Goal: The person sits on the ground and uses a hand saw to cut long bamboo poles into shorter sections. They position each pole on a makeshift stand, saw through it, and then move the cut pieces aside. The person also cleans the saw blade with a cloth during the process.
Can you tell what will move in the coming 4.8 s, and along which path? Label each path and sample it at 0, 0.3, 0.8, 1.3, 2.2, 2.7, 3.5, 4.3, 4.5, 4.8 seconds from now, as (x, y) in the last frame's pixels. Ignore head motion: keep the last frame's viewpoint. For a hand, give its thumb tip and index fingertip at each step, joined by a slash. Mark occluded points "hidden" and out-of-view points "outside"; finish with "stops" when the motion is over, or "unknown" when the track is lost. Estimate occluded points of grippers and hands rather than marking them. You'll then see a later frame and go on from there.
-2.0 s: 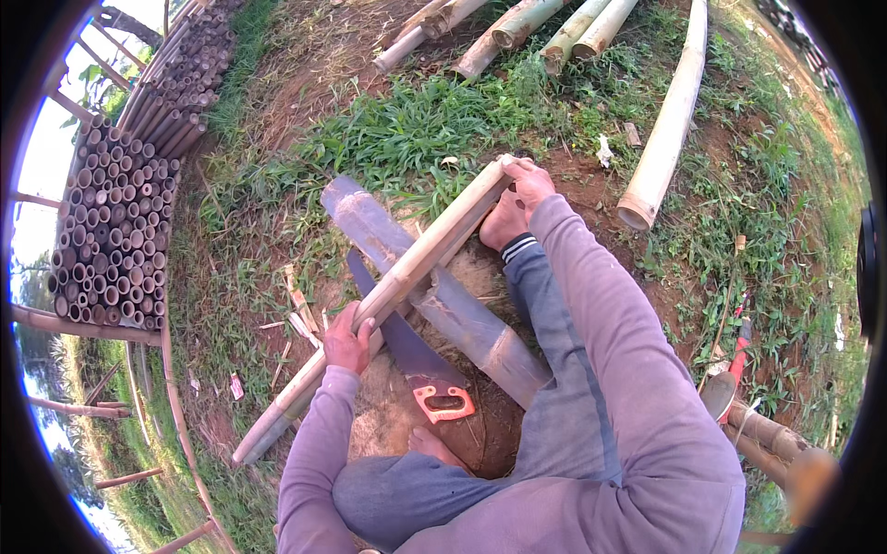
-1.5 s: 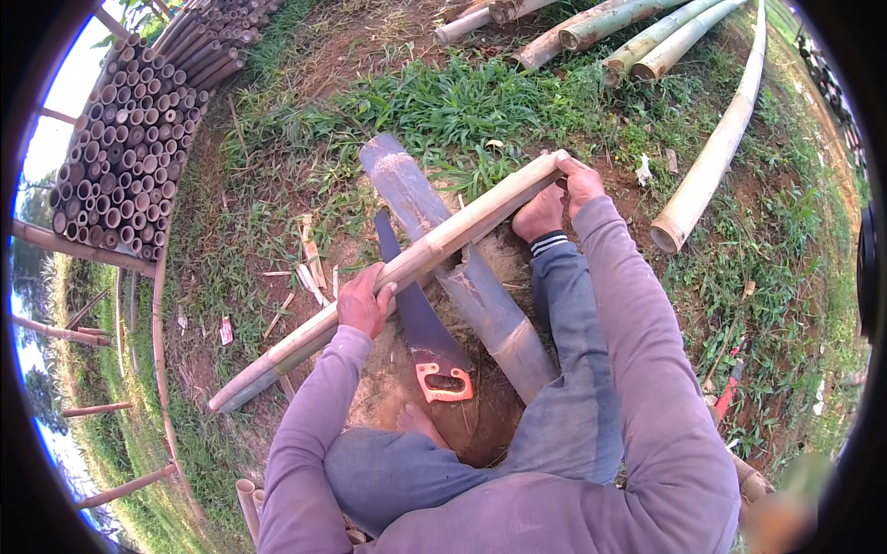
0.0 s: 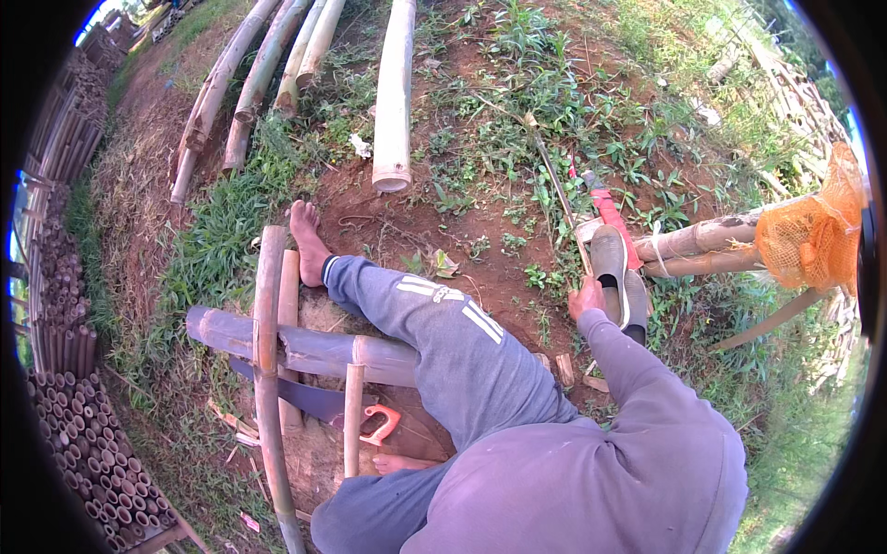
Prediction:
thin pale bamboo stick: (352, 457) (384, 451) (383, 524) stops
yellowish split bamboo stick: (577, 249) (592, 265) (598, 232) (365, 186) (270, 504) (270, 504) (258, 493) (353, 472) (352, 464) (344, 462)
left hand: (348, 497)/(328, 485) (372, 498)/(351, 487) (407, 499)/(387, 490) (300, 459)/(275, 449) (290, 503)/(271, 501) (296, 523)/(278, 520) (284, 513)/(264, 508) (368, 517)/(348, 514) (365, 507)/(345, 502) (360, 509)/(339, 504)
right hand: (574, 291)/(585, 280) (581, 286)/(587, 279) (606, 251)/(606, 250) (479, 230)/(467, 225) (286, 401)/(258, 405) (284, 434)/(260, 438) (276, 403)/(256, 405) (417, 427)/(387, 423) (410, 435)/(383, 426) (415, 433)/(392, 424)

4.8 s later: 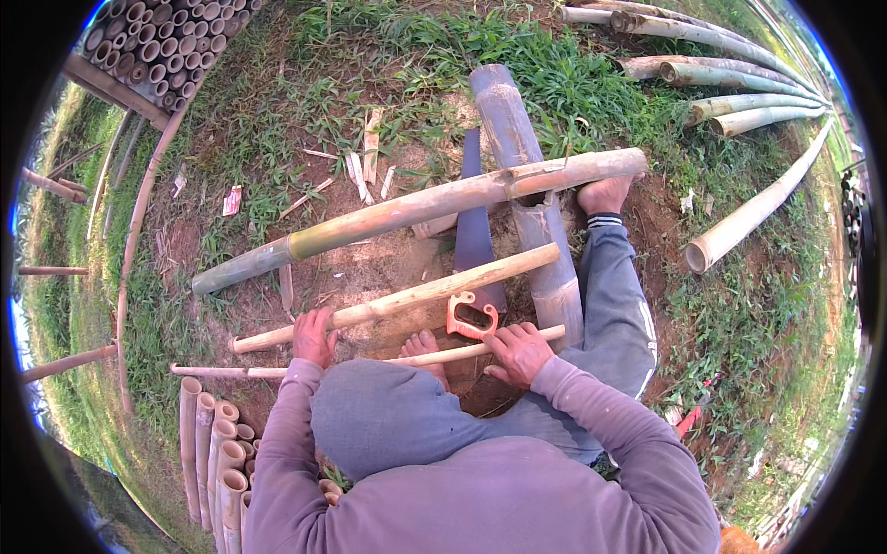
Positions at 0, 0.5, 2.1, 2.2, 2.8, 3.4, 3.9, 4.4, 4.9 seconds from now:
long bamboo pole with green end: (413, 208) (413, 208) (442, 198) (441, 198) (448, 201) (438, 205) stops
hand saw with orange handle: (473, 245) (476, 253) (623, 248) (622, 246) (629, 242) (626, 236) (635, 243) (618, 251) (608, 263)
yellowish split bamboo stick: (395, 301) (325, 325) (365, 314) stops
left hand: (335, 336)/(330, 312) (281, 350)/(274, 328) (541, 196)/(528, 162) (549, 189)/(534, 160) (571, 169)/(550, 164) (578, 167)/(556, 169) (571, 192)/(549, 163) (549, 174)/(533, 157) (557, 175)/(537, 164)
right hand: (491, 367)/(491, 342) (467, 334)/(474, 313) (631, 337)/(646, 323) (630, 333)/(646, 319) (635, 329)/(656, 304) (640, 321)/(658, 292) (643, 325)/(662, 300) (623, 337)/(646, 310) (617, 341)/(634, 316)

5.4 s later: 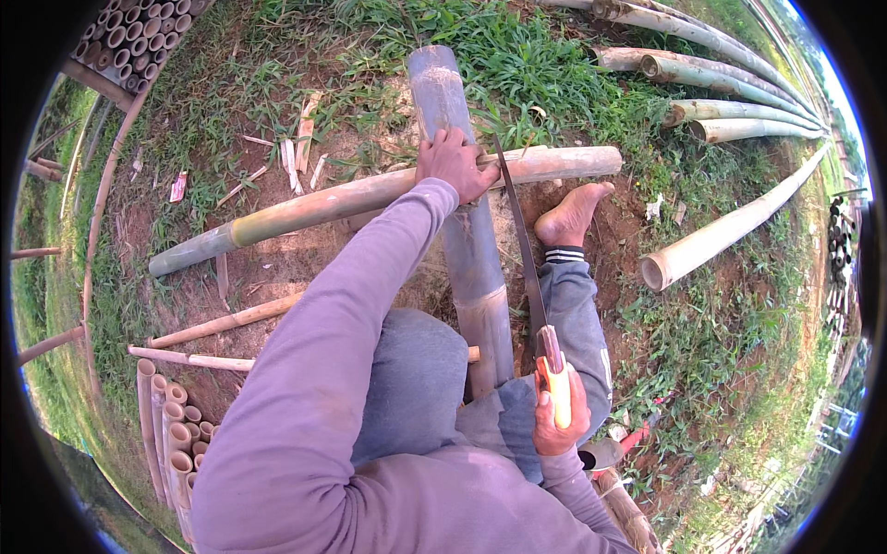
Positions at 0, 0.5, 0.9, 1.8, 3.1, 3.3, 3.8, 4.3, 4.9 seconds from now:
long bamboo pole with green end: (381, 190) (383, 190) (360, 196) (343, 200) stops
hand saw with orange handle: (535, 298) (536, 299) (521, 211) (512, 165) (530, 297) (521, 232) (529, 269) (535, 308) (530, 262)
left hand: (494, 170)/(475, 155) (495, 169)/(477, 156) (444, 181)/(432, 131) (402, 204)/(393, 176) stops
right hand: (543, 385)/(564, 356) (540, 382)/(564, 354) (525, 297)/(553, 270) (521, 238)/(534, 236) (530, 388)/(544, 380) (529, 316)/(543, 313) (533, 350)/(545, 346) (533, 392)/(546, 386) (535, 348)/(549, 342)

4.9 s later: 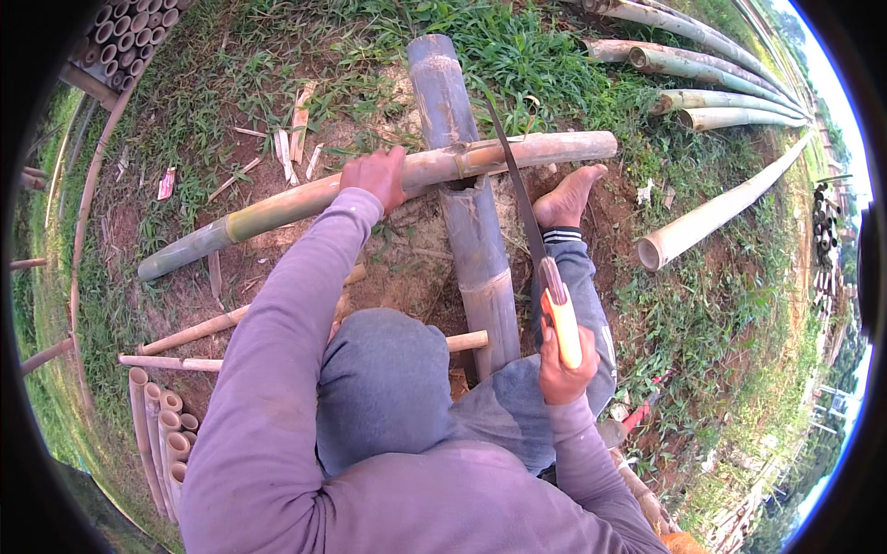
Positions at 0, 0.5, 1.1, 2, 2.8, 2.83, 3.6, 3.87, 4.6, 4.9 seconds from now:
hand saw with orange handle: (535, 240) (542, 254) (523, 184) (537, 285) (515, 149) (512, 148) (538, 275) (513, 149) (529, 245) (511, 146)
right hand: (546, 324)/(558, 318) (550, 333)/(565, 324) (540, 263)/(552, 259) (553, 374)/(561, 368) (526, 211)/(537, 215) (522, 200)/(535, 205) (547, 347)/(557, 340) (522, 206)/(536, 210) (539, 326)/(551, 320) (523, 215)/(533, 219)

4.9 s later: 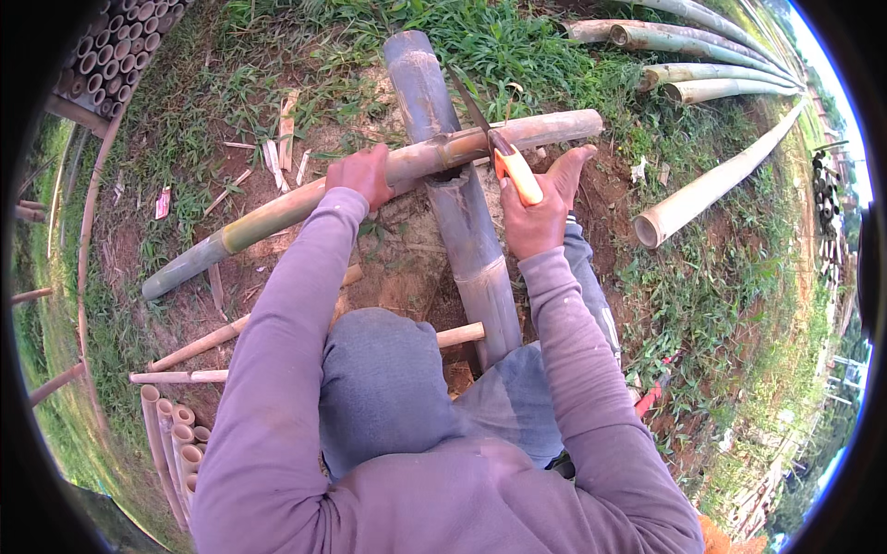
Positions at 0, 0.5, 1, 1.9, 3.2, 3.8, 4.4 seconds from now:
long bamboo pole with green end: (327, 191) (326, 194) (324, 194) (376, 173) (327, 194) (333, 189) (360, 173)
hand saw with orange handle: (489, 133) (494, 152) (493, 162) (495, 178) (526, 260) (519, 235) (500, 159)
right hand: (508, 201)/(519, 204) (513, 228)/(526, 228) (505, 224)/(526, 202) (500, 242)/(526, 213) (542, 335)/(562, 302) (531, 301)/(550, 271) (515, 224)/(532, 199)

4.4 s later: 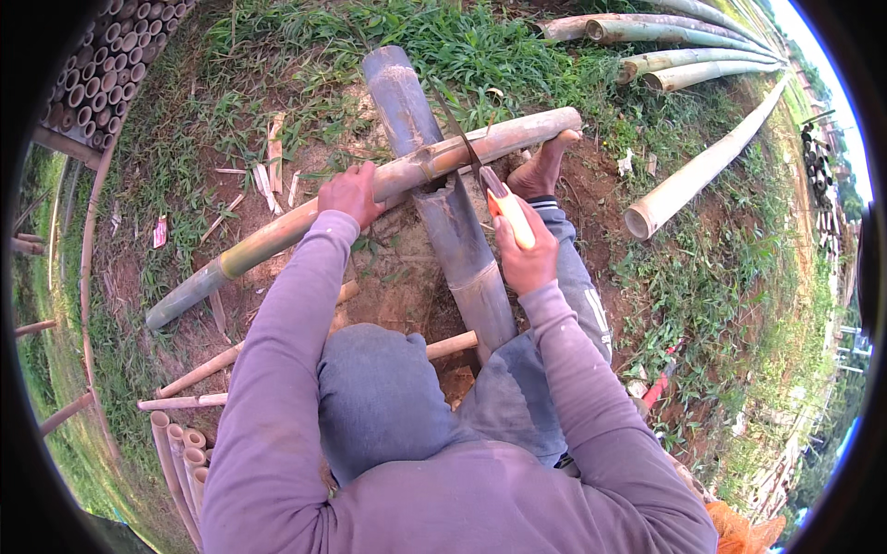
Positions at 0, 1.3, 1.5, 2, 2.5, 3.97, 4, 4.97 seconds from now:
long bamboo pole with green end: (346, 191) (373, 192) (373, 183) (368, 182) (364, 182) (362, 191) (363, 190) (395, 166)
hand saw with orange handle: (480, 166) (501, 177) (504, 207) (495, 200) (494, 192) (589, 176) stops
short bamboo offcut: hidden hidden hidden hidden hidden (513, 113) (513, 113) (799, 308)
left hand: (379, 205)/(363, 177) (374, 210)/(361, 179) (375, 204)/(360, 163) (374, 202)/(363, 169) (374, 199)/(362, 174) (371, 210)/(356, 183) (372, 210)/(357, 183) (428, 194)/(430, 158)
right hand: (499, 228)/(514, 202) (530, 262)/(557, 227) (529, 283)/(551, 252) (520, 277)/(541, 248) (521, 274)/(540, 244) (536, 173)/(555, 151) (530, 159)/(547, 137) (776, 295)/(763, 277)

